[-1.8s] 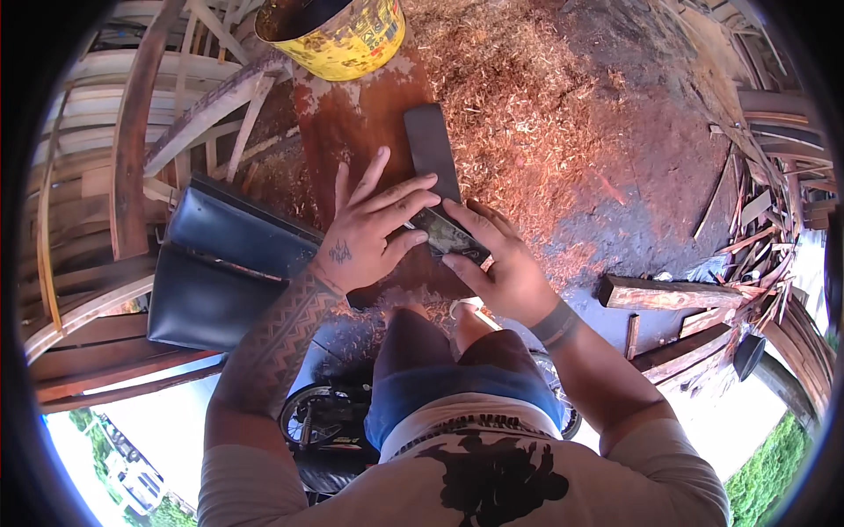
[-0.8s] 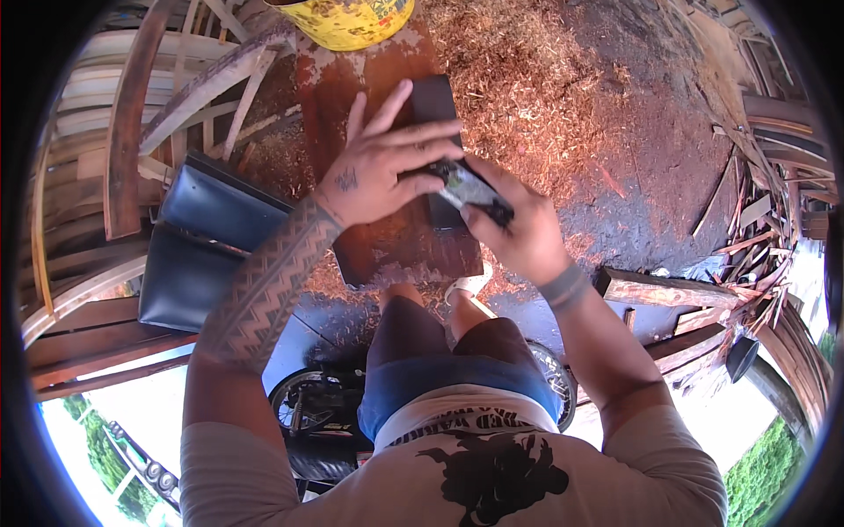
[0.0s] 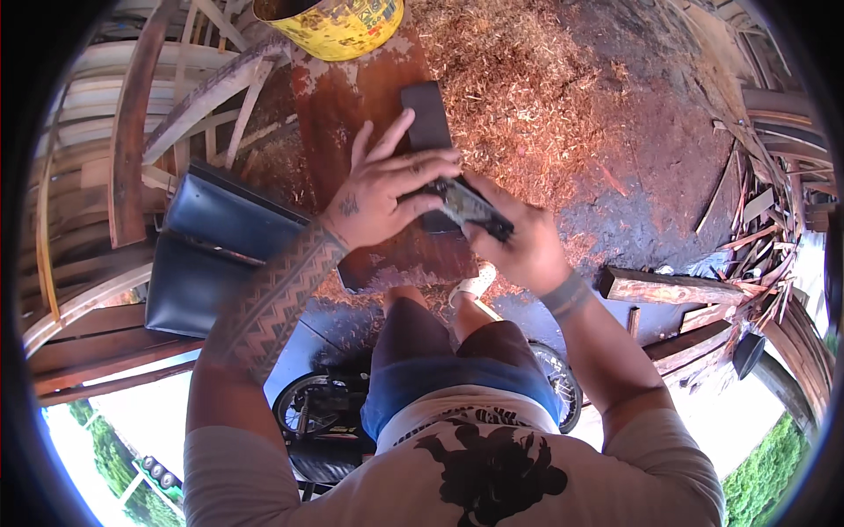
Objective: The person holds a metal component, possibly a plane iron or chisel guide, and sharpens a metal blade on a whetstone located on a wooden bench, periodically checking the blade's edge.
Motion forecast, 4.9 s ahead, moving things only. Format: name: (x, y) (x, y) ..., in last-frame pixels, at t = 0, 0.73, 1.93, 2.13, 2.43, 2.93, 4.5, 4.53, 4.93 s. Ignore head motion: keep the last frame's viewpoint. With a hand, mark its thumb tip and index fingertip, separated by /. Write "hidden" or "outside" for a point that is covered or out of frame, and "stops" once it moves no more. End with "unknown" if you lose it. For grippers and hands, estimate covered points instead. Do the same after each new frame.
metal sharpening jig with planer blades: (470, 208) (467, 206) (465, 213) (463, 203) (465, 204) (457, 177) (441, 172) (447, 186) (454, 215)
left hand: (441, 206)/(456, 171) (436, 199)/(450, 164) (437, 208)/(448, 172) (434, 203)/(445, 166) (438, 204)/(447, 168) (430, 179)/(441, 144) (419, 186)/(427, 149) (418, 188)/(426, 151) (427, 209)/(435, 173)
right hand: (471, 224)/(472, 168) (473, 225)/(470, 173) (467, 230)/(467, 176) (468, 228)/(467, 173) (470, 226)/(468, 171) (459, 203)/(460, 148) (450, 213)/(453, 157) (450, 212)/(452, 156) (452, 235)/(452, 179)

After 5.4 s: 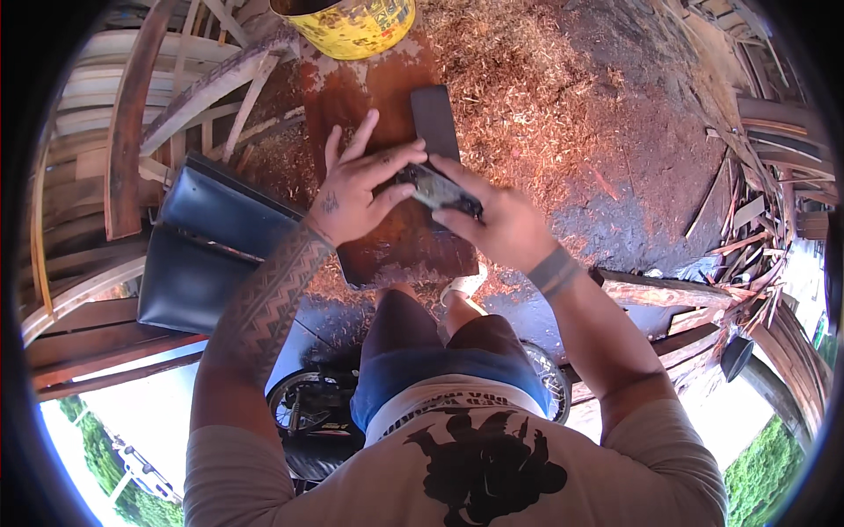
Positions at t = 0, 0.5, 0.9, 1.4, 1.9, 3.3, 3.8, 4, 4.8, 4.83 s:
metal sharpening jig with planer blades: (439, 191) (434, 165) (440, 187) (438, 168) (471, 223) (467, 174) (466, 194) (466, 219) (449, 176) (457, 191)
left hand: (412, 190)/(421, 156) (407, 167)/(412, 132) (409, 187)/(418, 155) (413, 170)/(421, 135) (444, 217)/(455, 185) (438, 174)/(447, 138) (442, 192)/(454, 159) (438, 212)/(452, 180) (424, 174)/(430, 138) (428, 188)/(435, 153)
right hand: (443, 218)/(441, 161) (438, 200)/(435, 144) (447, 218)/(441, 162) (447, 209)/(445, 154) (468, 235)/(471, 178) (472, 207)/(472, 156) (466, 217)/(469, 166) (465, 228)/(466, 178) (453, 209)/(453, 159) (455, 218)/(455, 165)

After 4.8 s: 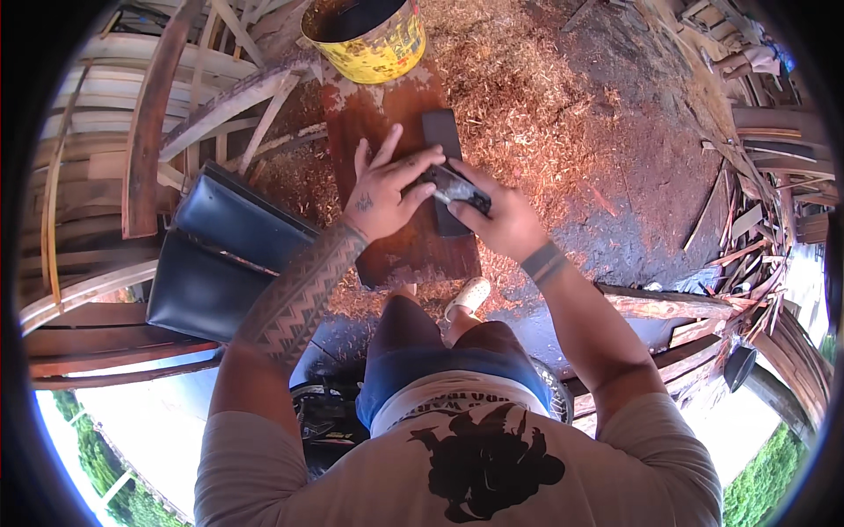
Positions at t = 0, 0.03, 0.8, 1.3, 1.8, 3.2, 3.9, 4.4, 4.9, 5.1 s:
metal sharpening jig with planer blades: (456, 190) (463, 203) (457, 193) (537, 195) (556, 298) (571, 371) (579, 378) (585, 384) (581, 374) (568, 367)
left hand: (434, 188)/(440, 156) (438, 200)/(445, 169) (435, 192)/(444, 159) (418, 177)/(428, 132) (523, 288)/(535, 248) (506, 396)/(508, 299) (570, 421)/(534, 333) (482, 395)/(539, 336) (558, 392)/(540, 335) (541, 382)/(528, 328)
right hand: (459, 219)/(459, 175) (462, 226)/(461, 180) (458, 221)/(458, 176) (572, 190)/(525, 175) (593, 283)/(531, 305) (556, 415)/(578, 369) (553, 417)/(582, 389) (560, 415)/(584, 366) (557, 400)/(587, 356) (548, 400)/(574, 353)

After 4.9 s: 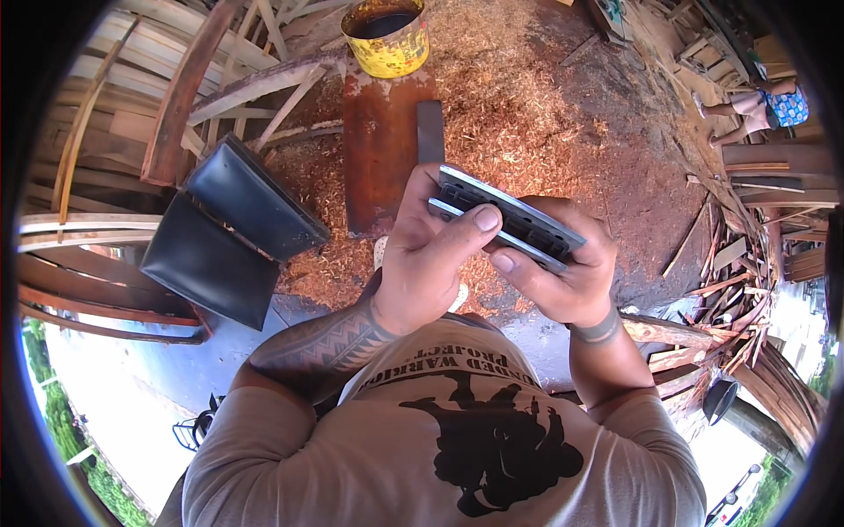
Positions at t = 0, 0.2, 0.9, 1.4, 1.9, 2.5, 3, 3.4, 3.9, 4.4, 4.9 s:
metal sharpening jig with planer blades: (505, 220) (494, 216) (499, 197) (496, 196) (492, 199) (492, 204) (512, 211) (495, 190) (480, 182) (450, 176) (405, 170)
left hand: (481, 213)/(470, 187) (469, 210)/(463, 187) (458, 169)/(489, 172) (460, 163)/(487, 168) (456, 164)/(480, 161) (480, 198)/(483, 171) (499, 210)/(504, 185) (515, 219)/(488, 173) (505, 222)/(463, 163) (476, 227)/(426, 148) (393, 146)/(385, 129)
right hand: (492, 258)/(509, 208) (483, 255)/(499, 208) (508, 238)/(518, 219) (503, 244)/(515, 207) (498, 249)/(505, 213) (499, 251)/(508, 208) (504, 250)/(505, 223) (483, 233)/(485, 192) (465, 232)/(467, 181) (436, 229)/(441, 170) (404, 203)/(408, 163)

